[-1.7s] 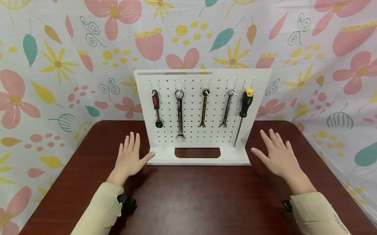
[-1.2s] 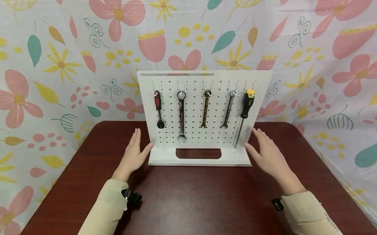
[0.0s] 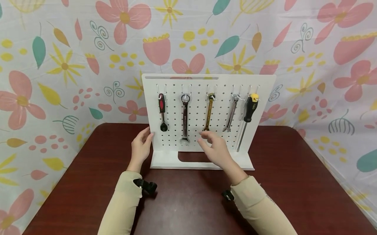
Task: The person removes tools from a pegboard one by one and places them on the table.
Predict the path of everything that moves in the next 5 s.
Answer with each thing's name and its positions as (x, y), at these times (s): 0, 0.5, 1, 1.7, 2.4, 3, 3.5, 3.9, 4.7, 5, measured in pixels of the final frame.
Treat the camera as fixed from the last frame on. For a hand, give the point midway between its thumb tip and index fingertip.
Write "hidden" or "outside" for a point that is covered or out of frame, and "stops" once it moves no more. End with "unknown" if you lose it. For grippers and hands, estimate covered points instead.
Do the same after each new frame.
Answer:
ratchet wrench with red and black handle: (163, 112) (163, 112) (163, 112) (160, 114) (159, 120) (165, 134) (194, 141) (216, 148) (250, 156) (260, 157)
right hand: (205, 136) (187, 128) (175, 119) (166, 120) (162, 130) (167, 142) (196, 146) (218, 150) (254, 153) (264, 154)

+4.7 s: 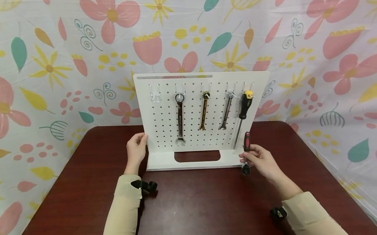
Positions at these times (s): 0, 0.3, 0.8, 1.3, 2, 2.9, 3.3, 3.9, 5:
ratchet wrench with red and black handle: (247, 153) (256, 153) (263, 152) (263, 149) (260, 150) stops
right hand: (250, 150) (260, 151) (267, 148) (266, 146) (264, 147) (265, 147) (266, 142) (261, 138) (216, 129)

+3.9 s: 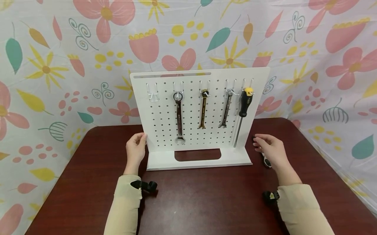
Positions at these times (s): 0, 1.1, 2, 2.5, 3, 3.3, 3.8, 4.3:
large silver combination wrench: (179, 118) (179, 118) (179, 118) (177, 118) (174, 121) (176, 123) (179, 131) (179, 134)
right hand: (262, 136) (216, 128) (191, 130) (186, 134) (181, 135) (182, 136) (183, 143) (183, 147)

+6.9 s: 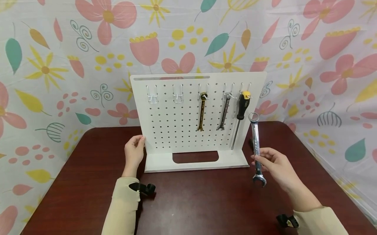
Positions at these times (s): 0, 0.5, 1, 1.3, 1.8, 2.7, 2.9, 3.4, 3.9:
large silver combination wrench: (257, 149) (269, 149) (274, 149) (272, 148) (270, 153) stops
right hand: (261, 155) (273, 154) (279, 150) (278, 148) (275, 152) (279, 152) (280, 147) (269, 138) (253, 135)

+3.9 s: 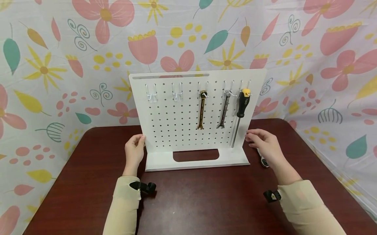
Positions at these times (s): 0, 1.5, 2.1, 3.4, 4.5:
gold combination wrench: (201, 110) (201, 110) (197, 112) (203, 118) (215, 121)
right hand: (253, 133) (212, 116) (204, 115) (207, 130) (220, 135)

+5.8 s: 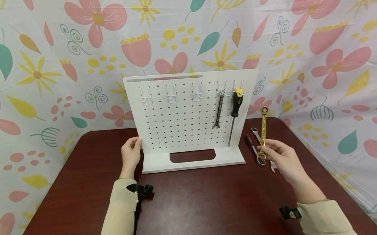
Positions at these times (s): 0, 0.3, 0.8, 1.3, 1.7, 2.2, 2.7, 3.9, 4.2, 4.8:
gold combination wrench: (263, 133) (273, 135) (278, 137) (278, 143) (275, 144) stops
left hand: (147, 138) (147, 138) (147, 138) (147, 138) (147, 138) (147, 138) (147, 138) (146, 135) (144, 127) (143, 122)
right hand: (267, 145) (276, 146) (286, 146) (288, 147) (288, 148) (289, 149) (290, 147) (249, 138) (241, 135) (226, 121)

